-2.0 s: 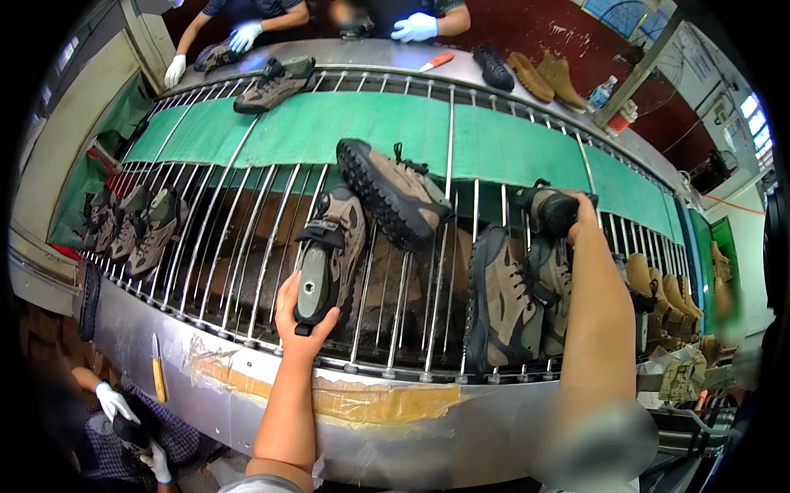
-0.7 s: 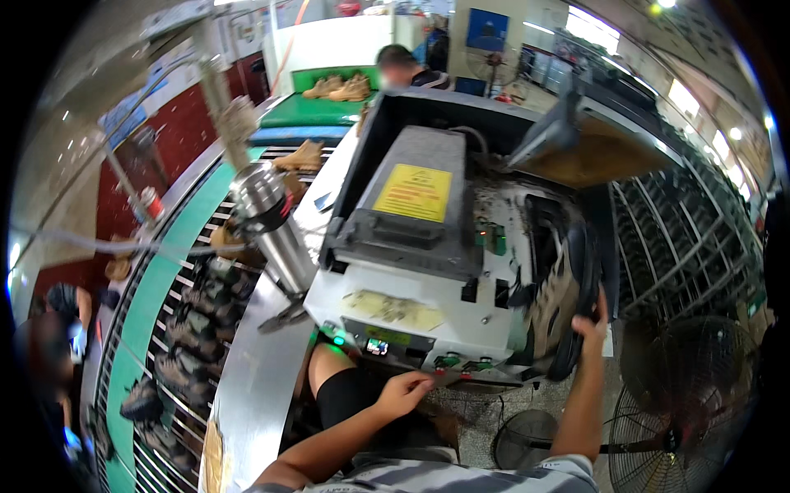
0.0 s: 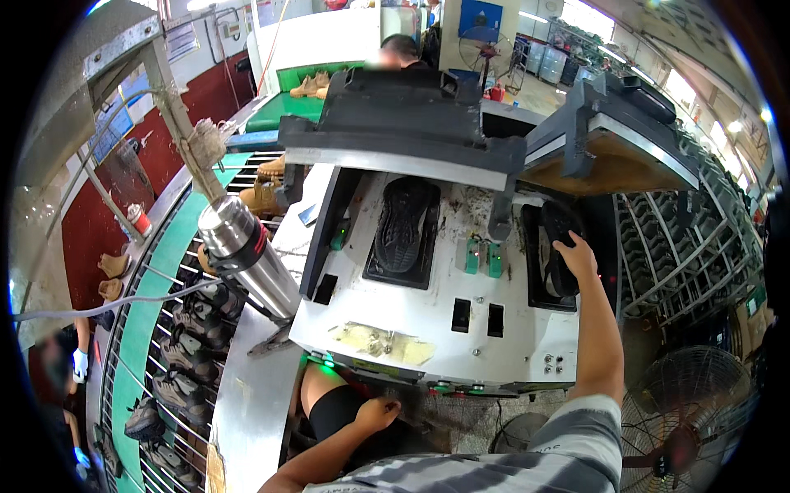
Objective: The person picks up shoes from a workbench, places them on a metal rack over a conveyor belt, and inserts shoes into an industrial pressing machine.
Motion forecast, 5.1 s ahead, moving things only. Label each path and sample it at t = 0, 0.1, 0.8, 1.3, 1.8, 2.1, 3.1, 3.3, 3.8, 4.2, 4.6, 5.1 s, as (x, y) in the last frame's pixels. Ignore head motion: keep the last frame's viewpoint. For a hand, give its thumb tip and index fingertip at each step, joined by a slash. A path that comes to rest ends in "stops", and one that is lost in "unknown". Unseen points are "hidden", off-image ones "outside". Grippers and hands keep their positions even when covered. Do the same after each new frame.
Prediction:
brown hiking shoe: (404, 224) (404, 224) (404, 224) (435, 220) (414, 267) (242, 410) (174, 492) stops
brown hiking shoe: (144, 419) (144, 419) (144, 419) (144, 419) (144, 419) (144, 419) (144, 419) (144, 419) (143, 413) (145, 414) (143, 413) (262, 422)
left hand: (400, 407)/(399, 406) (414, 411)/(413, 408) (423, 396)/(428, 396) (279, 452)/(288, 450) (304, 436)/(298, 413) (231, 467)/(237, 433) outside (204, 490)/outside (151, 401)/(162, 415) (151, 398)/(154, 427) (144, 428)/(151, 420) (246, 462)/(276, 429)
right hand: (560, 248)/(573, 236) (567, 265)/(578, 253) (449, 429)/(451, 428) (412, 199)/(443, 179) (405, 305)/(421, 289) (281, 439)/(269, 420) (400, 345)/(398, 346) (401, 345)/(399, 346) (398, 353)/(391, 354) (396, 397)/(397, 394) (330, 403)/(329, 400) (303, 409)/(275, 391)

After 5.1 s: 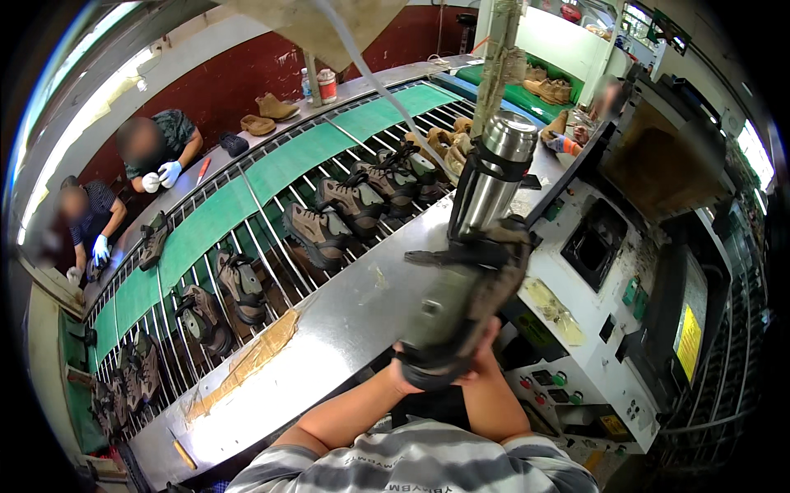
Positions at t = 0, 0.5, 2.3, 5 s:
brown hiking shoe: hidden hidden (677, 332) (208, 317)
brown hiking shoe: (467, 302) (624, 261) hidden hidden
left hand: (406, 335)/(463, 317) (376, 336)/(380, 338) (358, 333)/(362, 334) (144, 324)/(152, 324)
right hand: (482, 315)/(456, 287) (639, 259)/(654, 248) (679, 329)/(699, 332) (255, 268)/(250, 243)

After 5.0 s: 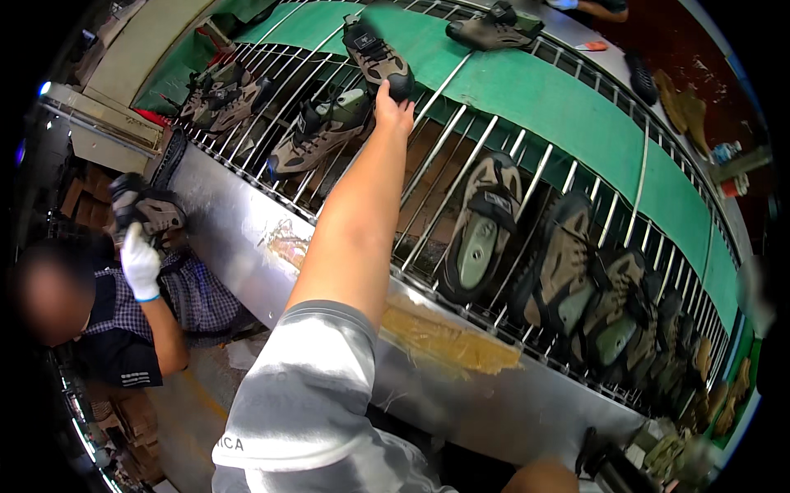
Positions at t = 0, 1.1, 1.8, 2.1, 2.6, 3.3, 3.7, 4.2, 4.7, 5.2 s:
brown hiking shoe: (377, 57) (444, 421) outside outside outside outside outside outside outside hidden
left hand: (384, 80)/(391, 85) (344, 444)/(394, 420) outside outside outside outside outside outside outside (468, 444)/(461, 440)

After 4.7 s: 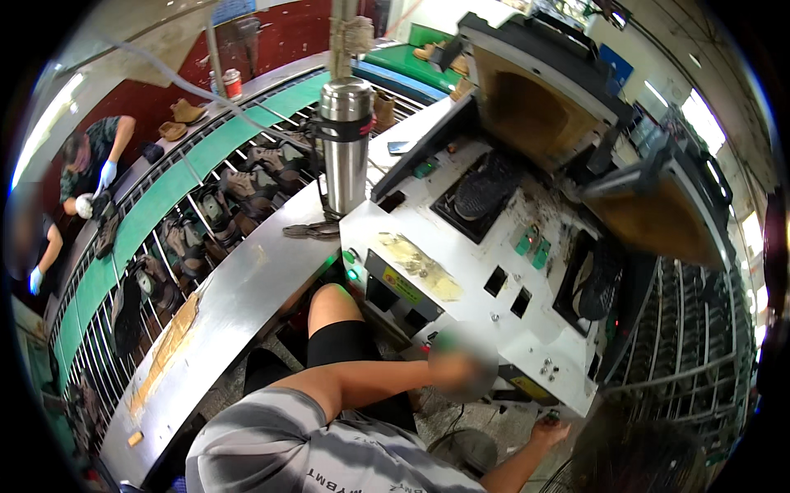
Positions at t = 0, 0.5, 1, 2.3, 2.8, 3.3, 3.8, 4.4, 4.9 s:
brown hiking shoe: (486, 185) (486, 185) (503, 187) (191, 332) (173, 320) (154, 282) stops
brown hiking shoe: (126, 314) (126, 314) (126, 314) (126, 314) (133, 290) (138, 368) (127, 369) (361, 311) (530, 209)
left hand: (477, 371)/(471, 375) (271, 325)/(276, 332) (220, 384)/(231, 387) (180, 345)/(171, 342) (142, 314)/(125, 308) (148, 408)/(154, 395) (124, 397)/(125, 365) (165, 333)/(169, 335) (239, 340)/(239, 340)
right hand: (567, 423)/(557, 420) (454, 255)/(470, 239) (492, 175)/(525, 183) (200, 383)/(188, 333) (161, 345)/(159, 302) (153, 313)/(147, 274) (134, 360)/(104, 361) (394, 310)/(360, 285) (540, 189)/(548, 185)

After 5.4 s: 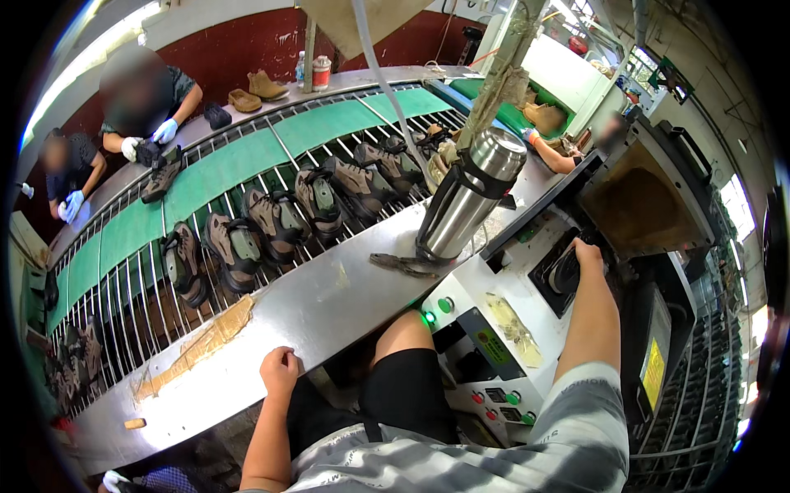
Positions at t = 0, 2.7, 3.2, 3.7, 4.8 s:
brown hiking shoe: hidden (631, 357) (634, 354) hidden (171, 297)
left hand: (288, 354)/(288, 352) (352, 300)/(347, 305) (335, 348)/(337, 351) (365, 382)/(370, 380) (176, 313)/(163, 312)

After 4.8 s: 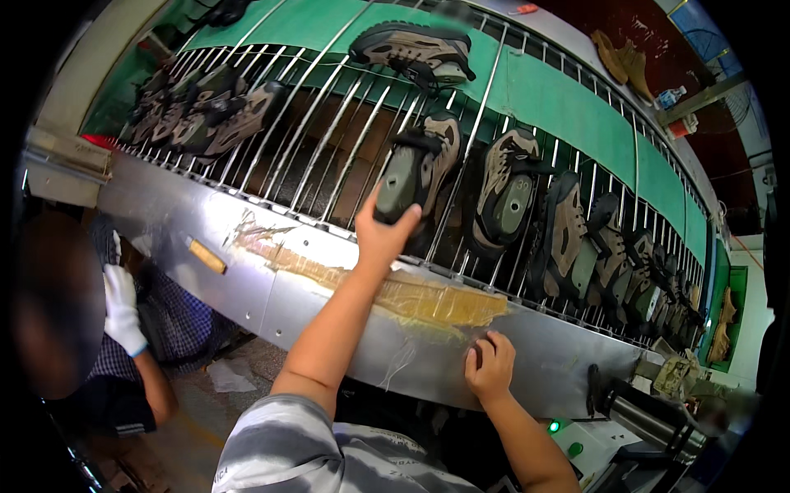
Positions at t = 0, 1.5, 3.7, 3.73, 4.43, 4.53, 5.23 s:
brown hiking shoe: (417, 169) (468, 183) stops
brown hiking shoe: (413, 54) (427, 56) outside outside outside outside outside
left hand: (419, 212)/(396, 181) (448, 86)/(408, 80) outside outside outside outside (477, 455)/(475, 454)
right hand: (473, 352)/(480, 343) (450, 354)/(463, 348) outside outside outside outside outside

